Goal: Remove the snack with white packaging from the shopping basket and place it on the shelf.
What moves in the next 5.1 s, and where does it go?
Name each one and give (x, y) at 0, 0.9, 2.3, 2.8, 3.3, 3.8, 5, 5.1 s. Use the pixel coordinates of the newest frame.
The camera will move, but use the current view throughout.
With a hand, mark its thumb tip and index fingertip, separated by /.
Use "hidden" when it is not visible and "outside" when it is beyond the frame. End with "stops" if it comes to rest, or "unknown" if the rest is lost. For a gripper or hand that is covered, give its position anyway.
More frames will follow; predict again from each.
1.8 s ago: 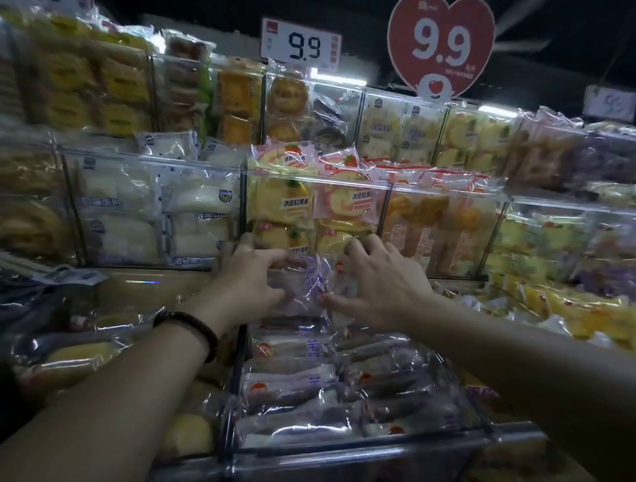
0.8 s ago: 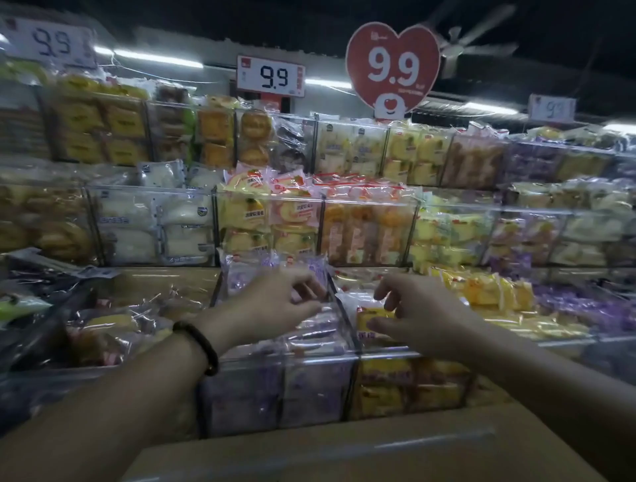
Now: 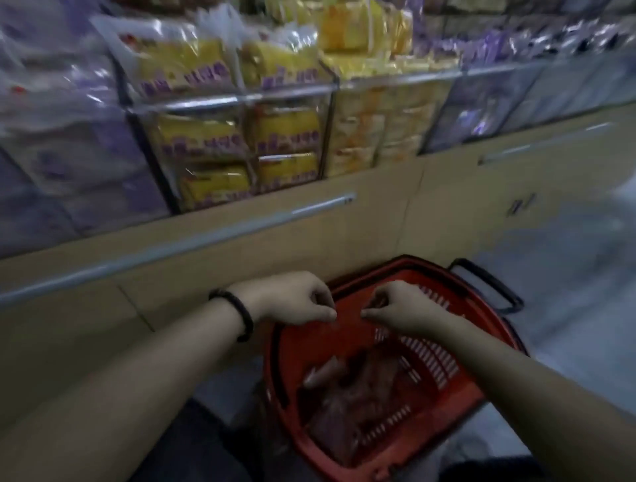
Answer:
white snack packet with purple print: (336, 422) (335, 430) (375, 277) (365, 257) (365, 233) (374, 224) (228, 172) (126, 129)
white snack packet with purple print: hidden hidden (377, 237) (441, 212) (444, 219) (425, 237) (287, 219) (212, 198)
left hand: (339, 311)/(333, 311) (334, 338)/(327, 324) (376, 251)/(354, 244) (365, 257)/(356, 245) (358, 254)/(358, 233) (352, 224)/(362, 219) (266, 233)/(228, 165) (206, 212)/(157, 132)
right hand: (357, 313)/(370, 318) (334, 392)/(336, 385) (385, 250)/(394, 244) (435, 231)/(443, 220) (452, 205)/(432, 225) (428, 225)/(411, 225) (295, 245)/(327, 124) (240, 229)/(231, 113)

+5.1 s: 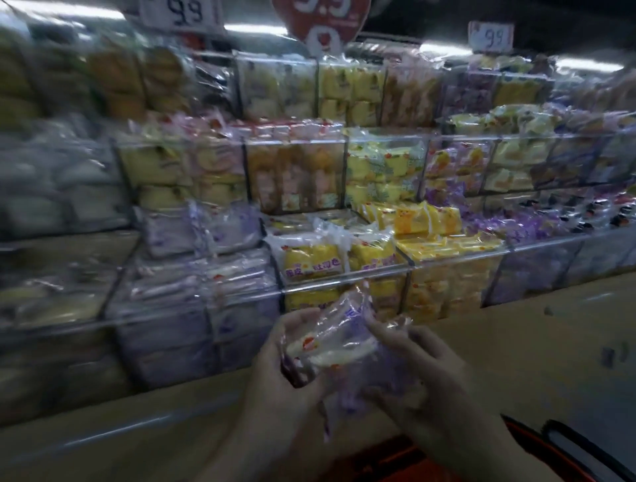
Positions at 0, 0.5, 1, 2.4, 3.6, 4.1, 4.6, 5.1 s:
white snack packet with purple print: (328, 336) (163, 227) (182, 237) (177, 230) hidden hidden hidden hidden
white snack packet with purple print: (366, 376) (242, 241) (216, 218) (232, 225) stops
left hand: (347, 377)/(320, 321) (153, 236)/(140, 203) (160, 242)/(169, 218) (181, 236)/(166, 207) outside unknown
right hand: (368, 392)/(372, 319) (243, 246)/(250, 220) (216, 214)/(223, 194) (245, 223)/(249, 196) outside unknown

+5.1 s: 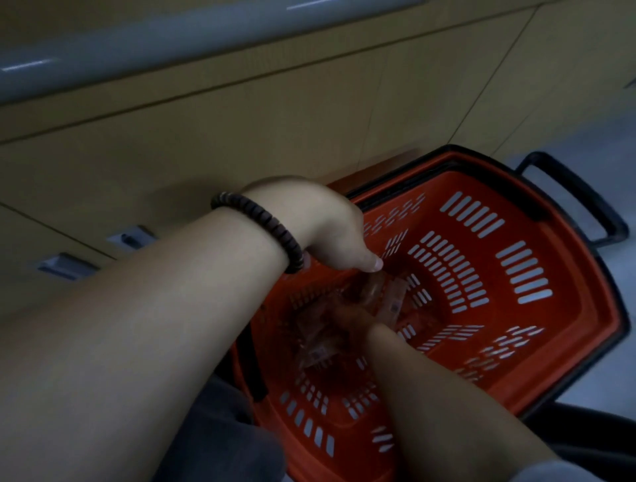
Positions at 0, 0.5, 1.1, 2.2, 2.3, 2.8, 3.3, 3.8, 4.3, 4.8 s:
white snack packet with purple print: (323, 346) (396, 324) (471, 225) (477, 109) (464, 135) (430, 189) hidden hidden hidden hidden
white snack packet with purple print: (318, 316) (361, 291) (626, 117) outside outside (579, 191) hidden hidden hidden hidden
left hand: (386, 262)/(348, 249) (364, 244)/(350, 231) (454, 230)/(442, 192) (449, 137)/(415, 77) (451, 101)/(432, 79) (495, 160)/(412, 153) unknown
right hand: (326, 301)/(319, 309) (379, 271)/(382, 280) (593, 137)/(604, 108) outside outside outside/(633, 133) unknown

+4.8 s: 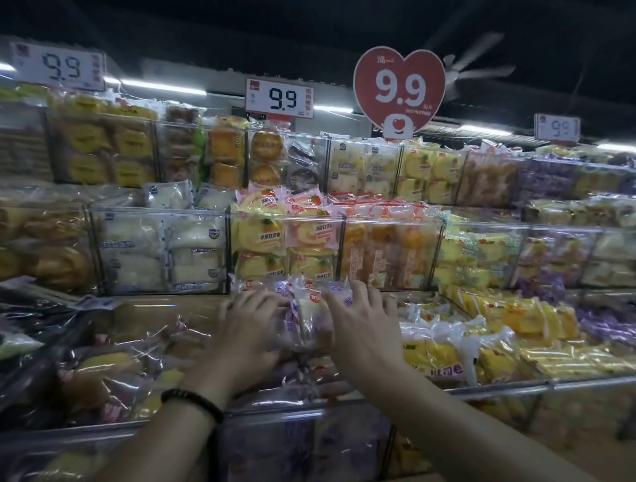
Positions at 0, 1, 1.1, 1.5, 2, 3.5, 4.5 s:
white snack packet with purple print: (278, 316) (263, 313) (274, 313) (260, 306) stops
white snack packet with purple print: (320, 313) (325, 319) (331, 323) stops
left hand: (290, 343)/(291, 300) (286, 336)/(281, 283) (302, 328)/(301, 287) outside outside outside outside
right hand: (336, 330)/(325, 286) (349, 349)/(352, 297) (383, 346)/(383, 312) outside outside outside outside

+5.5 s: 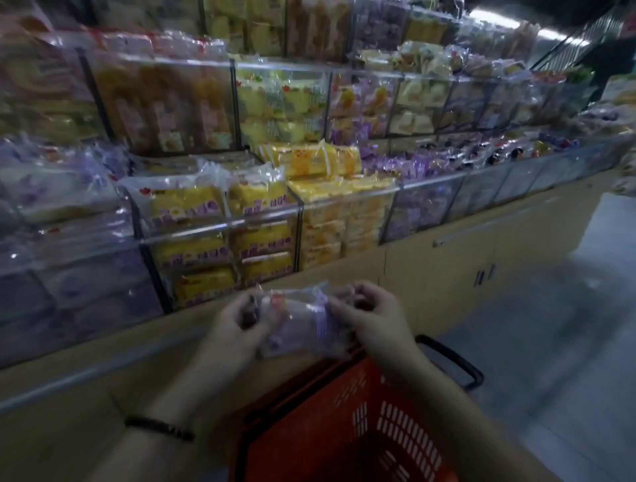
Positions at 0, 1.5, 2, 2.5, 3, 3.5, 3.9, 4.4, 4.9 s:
white snack packet with purple print: hidden hidden hidden hidden outside outside (8, 161) stops
white snack packet with purple print: hidden hidden hidden hidden (16, 105) (75, 152) (76, 159) (73, 133) (69, 156)
white snack packet with purple print: (301, 320) outside outside outside stops
left hand: (283, 308)/(286, 302) outside outside outside outside outside (6, 148)/(10, 129) outside outside
right hand: (328, 301)/(335, 303) outside outside outside/(3, 99) outside/(2, 55) (80, 127)/(60, 122) (54, 149)/(53, 139) (67, 125)/(65, 118) (37, 145)/(58, 132)

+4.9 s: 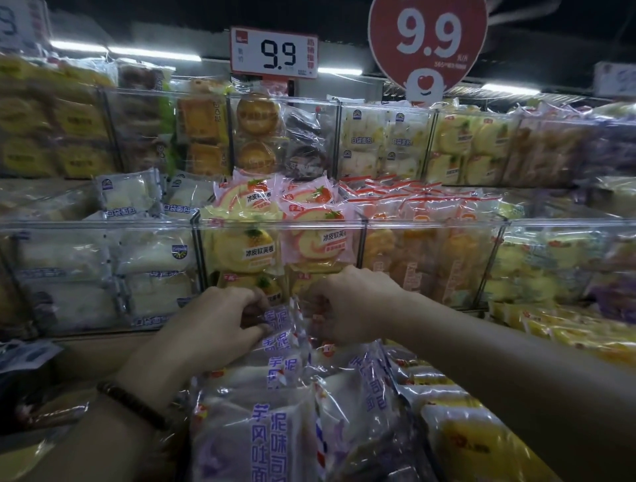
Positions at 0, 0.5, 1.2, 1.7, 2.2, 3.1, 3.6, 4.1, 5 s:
white snack packet with purple print: (273, 333) (272, 338) (282, 344) (278, 345) (277, 344) (283, 336) (272, 329) (272, 329) hidden
white snack packet with purple print: (333, 343) (331, 340) (335, 337) (348, 343) (329, 355) (327, 346) (334, 337) (344, 324) hidden
white snack packet with purple print: (256, 375) (256, 375) (256, 375) (254, 379) (261, 375) (268, 371) (256, 371) (264, 373) (271, 367)
white snack packet with purple print: (356, 398) (356, 398) (356, 398) (356, 398) (356, 398) (356, 398) (356, 398) (348, 410) (335, 370)
left hand: (274, 325)/(271, 307) (259, 334)/(282, 313) (293, 338)/(291, 324) (264, 354)/(300, 324) (264, 347)/(294, 318) (281, 342)/(304, 306) (273, 326)/(266, 299) (269, 388)/(283, 351) (265, 354)/(294, 306)
right hand: (307, 327)/(322, 308) (319, 315)/(317, 301) (331, 324)/(317, 320) (334, 330)/(343, 327) (321, 329)/(305, 306) (342, 332)/(329, 307) (325, 332)/(333, 308) (348, 446)/(320, 370) (359, 368)/(321, 317)

